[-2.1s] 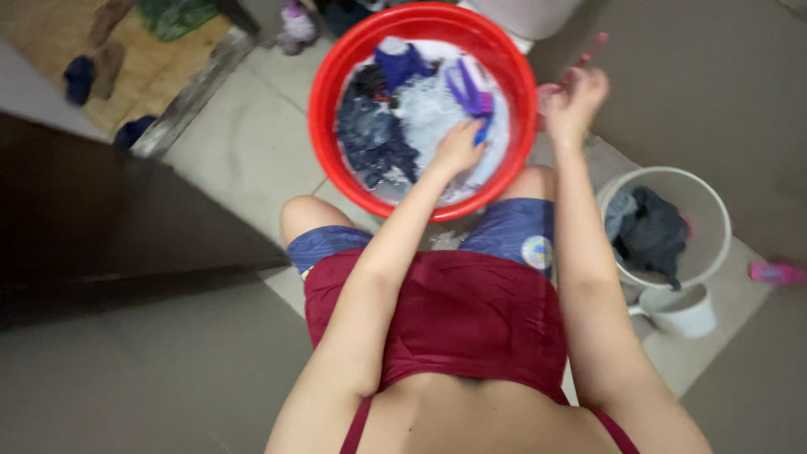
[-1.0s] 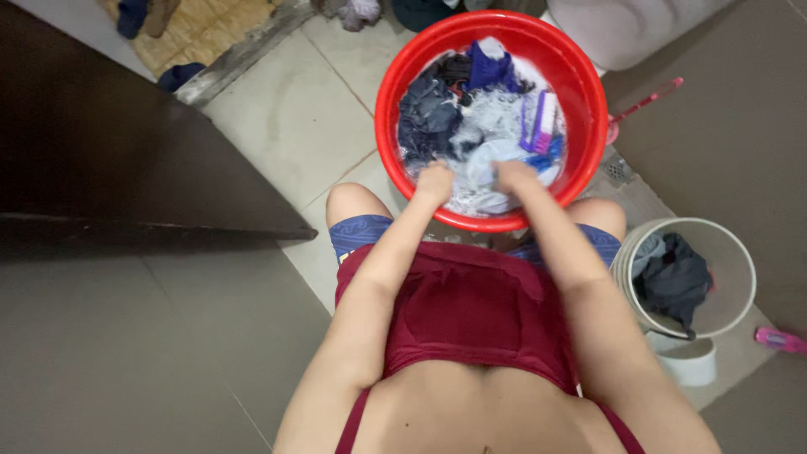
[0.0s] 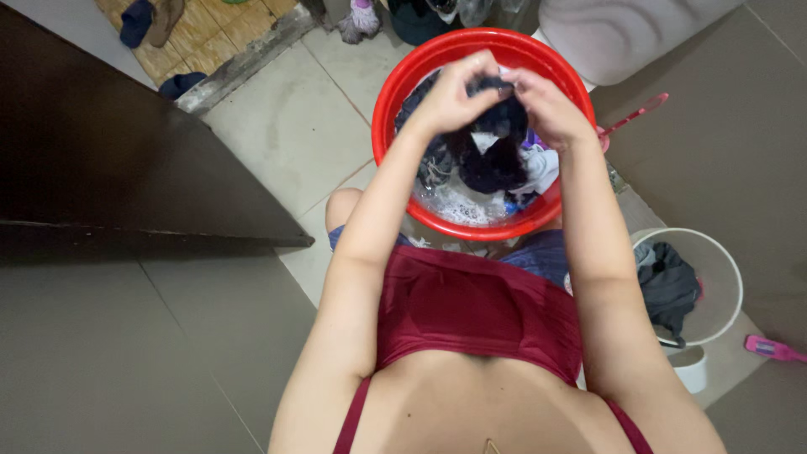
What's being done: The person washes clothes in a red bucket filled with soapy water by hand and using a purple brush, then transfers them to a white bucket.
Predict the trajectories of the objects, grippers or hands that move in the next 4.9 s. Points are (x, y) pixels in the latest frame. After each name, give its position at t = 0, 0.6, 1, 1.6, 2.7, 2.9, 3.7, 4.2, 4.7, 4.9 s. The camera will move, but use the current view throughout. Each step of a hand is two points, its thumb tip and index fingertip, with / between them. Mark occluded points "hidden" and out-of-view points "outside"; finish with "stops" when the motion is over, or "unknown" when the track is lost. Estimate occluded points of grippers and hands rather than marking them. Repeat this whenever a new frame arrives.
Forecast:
purple scrub brush: (533, 141) (533, 141) (533, 141) hidden (520, 98) (507, 99) (452, 106) (428, 141) (526, 94) (535, 112)
dark navy garment: (492, 136) (485, 115) (468, 114) (475, 118) (472, 141) (469, 141) (452, 160) (472, 158) (465, 151) (460, 149)
left hand: (504, 93)/(491, 85) (487, 136)/(486, 138) (472, 94)/(483, 85) (470, 97)/(465, 87) (435, 155)/(432, 152) (437, 149)/(438, 149) (403, 137)/(437, 147) (403, 140)/(428, 144) (439, 150)/(440, 147) (442, 149)/(443, 146)
right hand: (526, 91)/(511, 87) (497, 91)/(499, 64) (507, 103)/(515, 83) (498, 118)/(483, 108) (509, 130)/(521, 107) (518, 122)/(527, 110) (448, 130)/(473, 116) (430, 161)/(453, 141) (515, 110)/(538, 84) (478, 138)/(495, 126)

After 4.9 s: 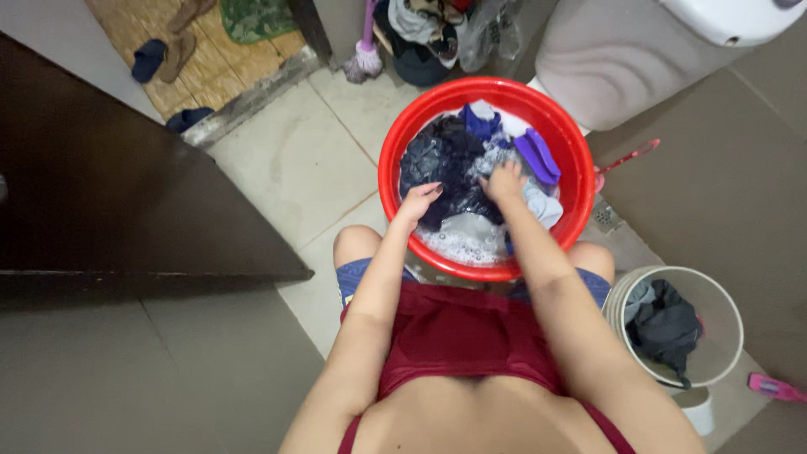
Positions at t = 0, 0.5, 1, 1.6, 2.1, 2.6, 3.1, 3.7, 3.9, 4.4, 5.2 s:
purple scrub brush: (537, 155) (537, 155) (537, 155) (537, 155) (537, 155) (532, 149) (528, 145) (428, 177) (481, 154) (447, 168) (503, 147)
dark navy garment: (462, 187) (456, 173) (465, 181) (476, 165) (471, 172) (488, 172) (463, 189) (457, 182) (448, 192) (440, 196) (459, 195)
left hand: (444, 187)/(445, 182) (464, 157)/(475, 146) (478, 158)/(481, 130) (466, 169)/(467, 157) (460, 138)/(462, 137) (461, 177)/(450, 177) (443, 182)/(432, 178) (405, 168)/(425, 173) (397, 172)/(409, 174) (402, 167)/(404, 171) (435, 184)/(432, 179)
right hand: (480, 176)/(496, 164) (428, 202)/(431, 197) (487, 180)/(487, 159) (494, 153)/(493, 133) (501, 157)/(520, 153) (507, 130)/(513, 138) (513, 164)/(541, 129) (440, 187)/(449, 147) (474, 171)/(488, 136) (447, 184)/(458, 151) (495, 153)/(519, 126)

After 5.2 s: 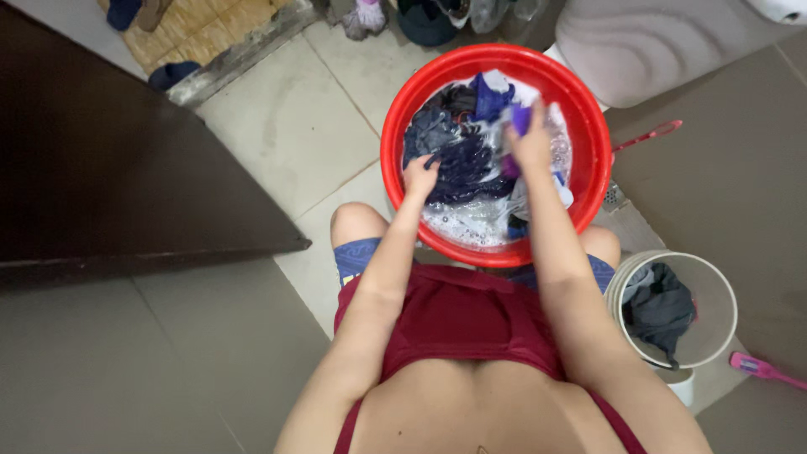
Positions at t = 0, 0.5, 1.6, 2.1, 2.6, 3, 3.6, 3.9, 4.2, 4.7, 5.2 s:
purple scrub brush: (518, 126) (450, 158) (491, 156) (498, 141) (474, 148) (525, 134) (579, 180) (579, 180) (558, 139) (466, 159) (468, 158)
dark navy garment: (464, 174) (439, 184) (450, 175) (456, 174) (448, 179) (466, 178) (479, 172) (459, 169) (456, 174) (446, 185) (434, 188)
left hand: (440, 162)/(436, 155) (427, 149)/(437, 156) (409, 148)/(426, 150) (413, 146)/(423, 151) (409, 147)/(408, 149) (439, 156)/(434, 160) (483, 154)/(479, 146) (441, 151)/(432, 162) (445, 168)/(438, 169) (418, 148)/(434, 148) (411, 144)/(428, 147)
right hand: (506, 130)/(534, 101) (450, 172)/(451, 148) (474, 169)/(478, 145) (482, 152)/(492, 128) (457, 166)/(465, 143) (503, 136)/(519, 119) (492, 133)/(490, 145) (498, 112)/(507, 122) (528, 139)/(560, 129) (435, 164)/(455, 127) (449, 180)/(462, 141)

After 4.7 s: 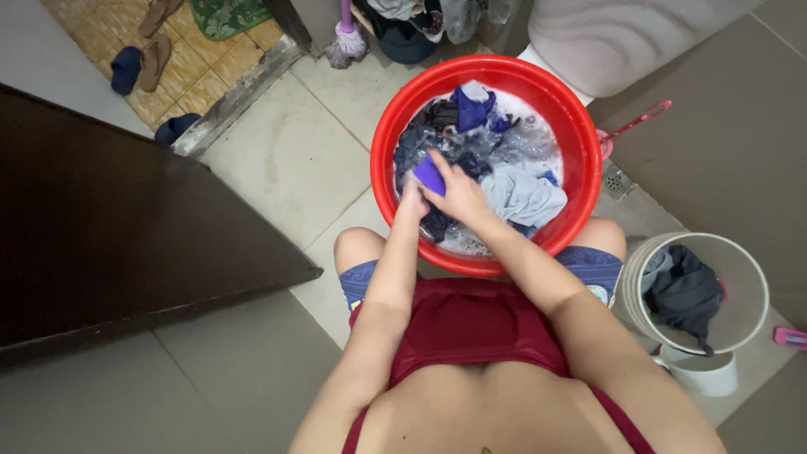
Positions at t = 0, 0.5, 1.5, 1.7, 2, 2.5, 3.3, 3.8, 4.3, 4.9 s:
purple scrub brush: (431, 175) (445, 171) (483, 147) (523, 134) (509, 134) (470, 155) (474, 161) (508, 138) (477, 143) (449, 173)
dark navy garment: (448, 195) (436, 200) (453, 189) (461, 184) (457, 188) (445, 195) (447, 195) (461, 192) (450, 193) (440, 195)
left hand: (415, 163)/(431, 161) (407, 161)/(424, 161) (416, 164)/(420, 163) (437, 174)/(431, 172) (431, 164)/(434, 164) (415, 164)/(429, 170) (419, 161)/(434, 168) (439, 167)/(440, 168) (425, 159)/(428, 157) (405, 167)/(417, 165)
right hand: (428, 178)/(442, 140) (447, 191)/(453, 151) (481, 160)/(489, 124) (515, 136)/(541, 102) (506, 150)/(509, 111) (461, 176)/(474, 139) (468, 174)/(485, 138) (502, 151)/(526, 112) (469, 156)/(476, 129) (443, 197)/(443, 167)

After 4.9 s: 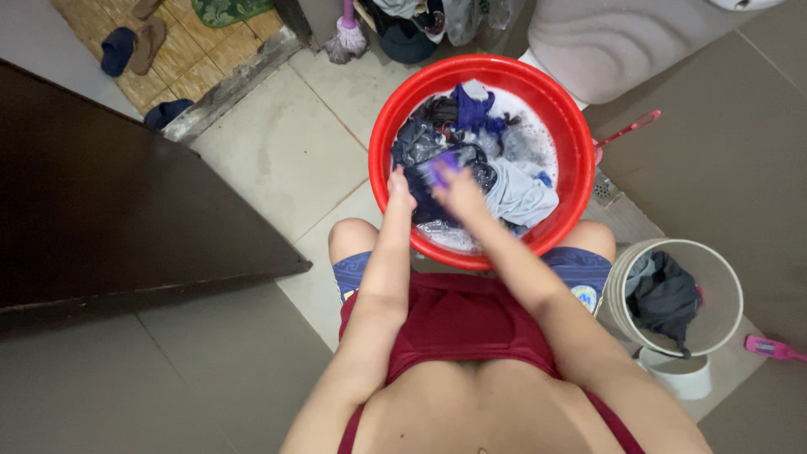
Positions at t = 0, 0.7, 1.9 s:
purple scrub brush: (444, 169) (537, 150) (537, 150)
dark navy garment: (432, 192) (471, 176) (463, 149)
left hand: (399, 162)/(410, 161) (474, 189)/(471, 167) (448, 120)/(469, 125)
right hand: (436, 193)/(437, 163) (488, 140)/(491, 126) (470, 162)/(477, 136)

